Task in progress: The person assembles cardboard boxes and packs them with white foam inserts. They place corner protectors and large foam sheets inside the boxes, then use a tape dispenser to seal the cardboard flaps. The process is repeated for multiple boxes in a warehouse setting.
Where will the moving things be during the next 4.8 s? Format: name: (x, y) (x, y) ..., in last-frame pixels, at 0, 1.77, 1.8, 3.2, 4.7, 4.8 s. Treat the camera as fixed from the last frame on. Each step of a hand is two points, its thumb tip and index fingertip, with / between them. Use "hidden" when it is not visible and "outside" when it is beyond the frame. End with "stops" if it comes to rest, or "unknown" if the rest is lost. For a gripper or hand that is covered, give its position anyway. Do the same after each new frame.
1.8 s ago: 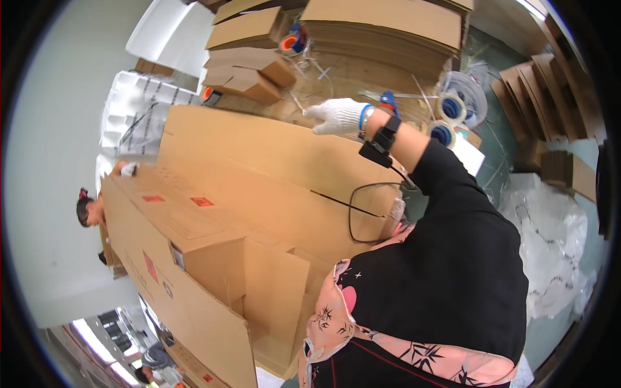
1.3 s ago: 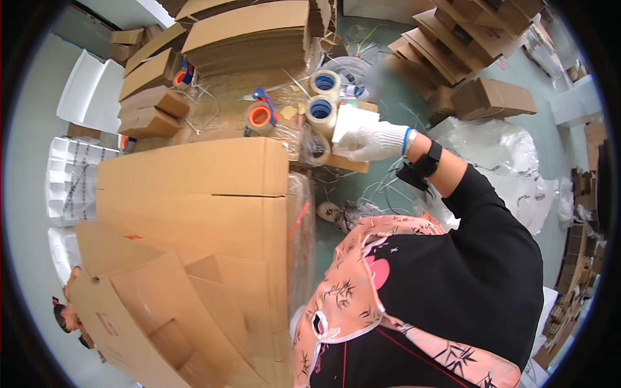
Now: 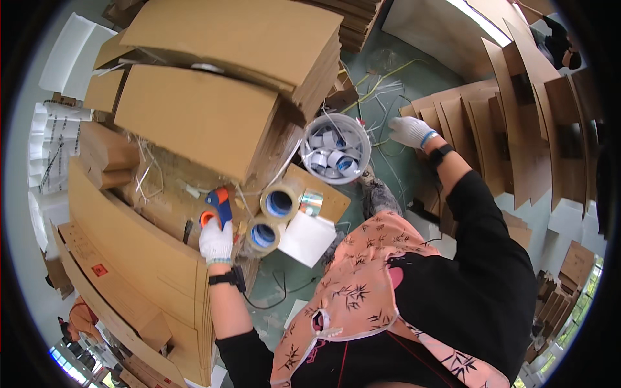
blue and orange tape dispenser: (215, 210) (207, 197) stops
black-handled knife: (188, 231) (189, 226) (189, 224) (193, 165) stops
bundle of cardboard corner protectors: hidden (410, 168) (410, 168) (403, 173) (397, 281) (390, 284)
left hand: (229, 223)/(218, 226) (186, 235)/(184, 234) (187, 233)/(186, 232) (181, 172)/(184, 169) (342, 266)/(364, 252) (332, 258)/(355, 242)
right hand: (391, 136)/(393, 129) (441, 183)/(434, 161) (441, 187)/(434, 165) (427, 191)/(418, 172) (408, 373)/(385, 371) outside

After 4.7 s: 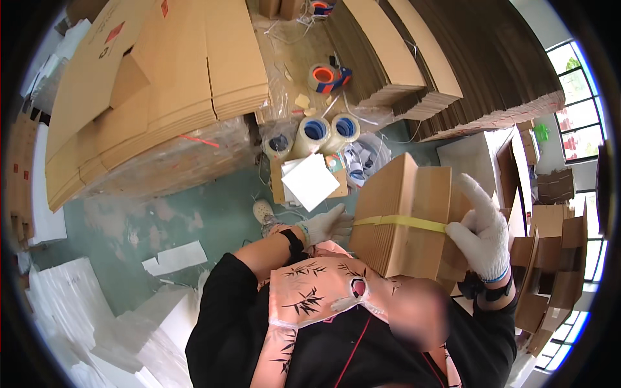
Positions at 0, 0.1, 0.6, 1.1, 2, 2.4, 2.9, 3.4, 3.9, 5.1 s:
blue and orange tape dispenser: (327, 78) (327, 78) (327, 78) (327, 78) (327, 78) (338, 97) (339, 89) stops
bundle of cardboard corner protectors: (406, 221) (406, 214) (343, 53) (302, 34) (292, 34) stops
yellow plastic strap: (403, 221) (401, 219) (333, 45) (268, 11) (306, 88) (291, 94) hidden hidden hidden hidden
left hand: (343, 205)/(353, 220) (342, 194)/(354, 207) (288, 85)/(324, 95) (276, 72)/(314, 72) (262, 56)/(299, 74) (253, 55)/(291, 79) (252, 65)/(277, 89) (242, 33)/(261, 58) (268, 32)/(273, 41) (304, 68)/(322, 55)
right hand: (455, 230)/(464, 180) (447, 213)/(453, 152) outside outside (342, 99)/(340, 92) (334, 116)/(340, 105) (337, 76)/(337, 75) (324, 88)/(324, 88) (334, 40)/(332, 46) (306, 128)/(304, 124)

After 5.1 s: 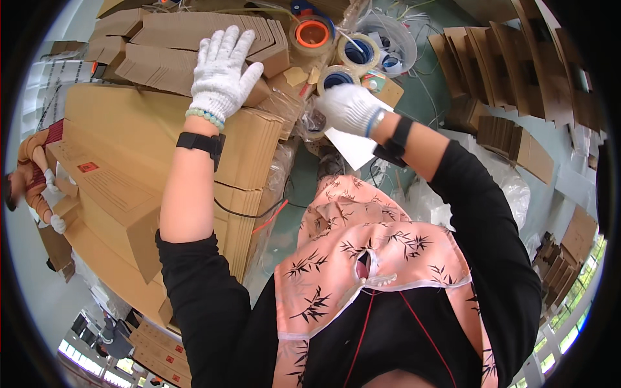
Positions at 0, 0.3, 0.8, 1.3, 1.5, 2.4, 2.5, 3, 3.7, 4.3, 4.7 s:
single cardboard corner protector: hidden hidden hidden (287, 44) (294, 64) (437, 133) (404, 118) (109, 274) (167, 295) hidden hidden
large cardboard box: (102, 209) (102, 209) (102, 209) (102, 209) (102, 209) (102, 209) (102, 209) (102, 209) (102, 209) (114, 256) (101, 259)
left hand: (256, 62)/(251, 29) (256, 62)/(251, 30) (257, 80)/(241, 39) (269, 96)/(270, 59) (263, 92)/(260, 55) (346, 160)/(338, 150) (321, 180)/(315, 165) (152, 315)/(144, 310) (171, 307)/(155, 305) (167, 310)/(157, 304) (178, 308)/(167, 311)
right hand: (332, 106)/(323, 102) (332, 39)/(319, 16) (303, 32)/(297, 9) (316, 78)/(299, 59) (315, 78)/(307, 66) (480, 152)/(479, 143) (465, 138)/(461, 130) (96, 274)/(102, 255) (166, 307)/(174, 290) (144, 217)/(145, 203) (141, 243)/(132, 229)

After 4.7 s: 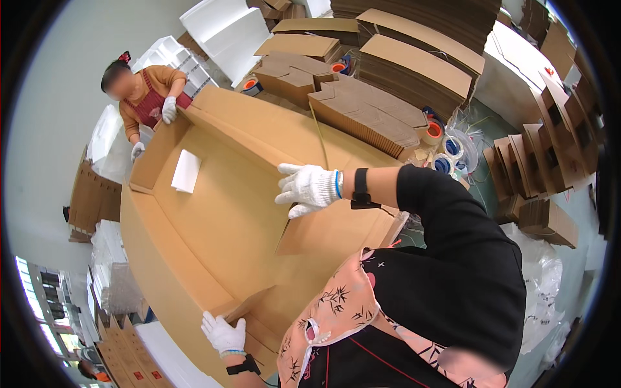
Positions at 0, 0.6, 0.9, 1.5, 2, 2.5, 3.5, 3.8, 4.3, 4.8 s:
large cardboard box: (218, 213) (217, 207) (218, 205) (222, 209) (199, 276) (199, 276) (206, 260) (206, 257) stops
flat cardboard sheet: (419, 64) (419, 64) (412, 57) (230, 92) (226, 282) (204, 251) (255, 263) (262, 271) (267, 266) (268, 266)
left hand: (241, 321)/(221, 320) (243, 324)/(220, 325) (241, 327)/(219, 326) (235, 326)/(211, 324) (192, 343)/(188, 332) (188, 298)/(193, 286) (240, 317)/(232, 318) (236, 318)/(221, 316) (244, 316)/(233, 314) (247, 316)/(235, 315)
right hand: (292, 215)/(284, 202) (443, 92)/(460, 87) (449, 87)/(449, 83) (326, 68)/(317, 73) (248, 219)/(225, 205) (238, 200)/(214, 214) (280, 217)/(262, 222) (291, 223)/(277, 227) (292, 224)/(278, 227) (292, 219)/(285, 217)

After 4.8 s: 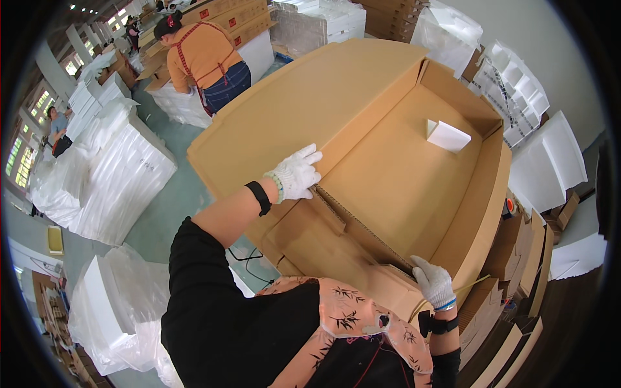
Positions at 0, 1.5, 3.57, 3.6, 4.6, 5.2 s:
large cardboard box: (393, 175) (406, 193) hidden hidden hidden hidden
flat cardboard sheet: (364, 229) (378, 249) hidden hidden hidden hidden
left hand: (308, 196)/(308, 181) (301, 197)/(302, 184) outside outside outside outside
right hand: (416, 269)/(416, 259) (411, 284)/(422, 273) outside outside/(244, 387) outside outside

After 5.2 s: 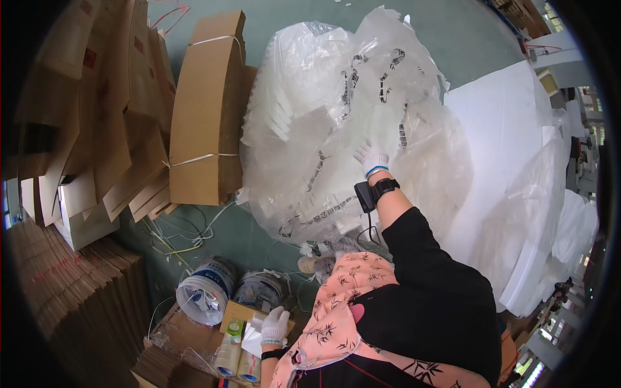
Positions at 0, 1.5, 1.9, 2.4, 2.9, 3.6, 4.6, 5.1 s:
clear printed plastic bag: (335, 131) (303, 132) (323, 135) (323, 135) (323, 135) (323, 135) hidden hidden
white foam corner pieces: hidden hidden (315, 122) (320, 131) (312, 214) outside outside outside
left hand: (287, 311)/(282, 308) (288, 305)/(285, 303) (296, 305)/(294, 302) (296, 303)/(293, 301) (285, 306)/(280, 301) outside outside outside
right hand: (363, 132)/(359, 134) (243, 81)/(242, 76) (323, 131)/(333, 122) (333, 129)/(345, 115) (343, 211)/(336, 193) outside/(291, 385) outside outside

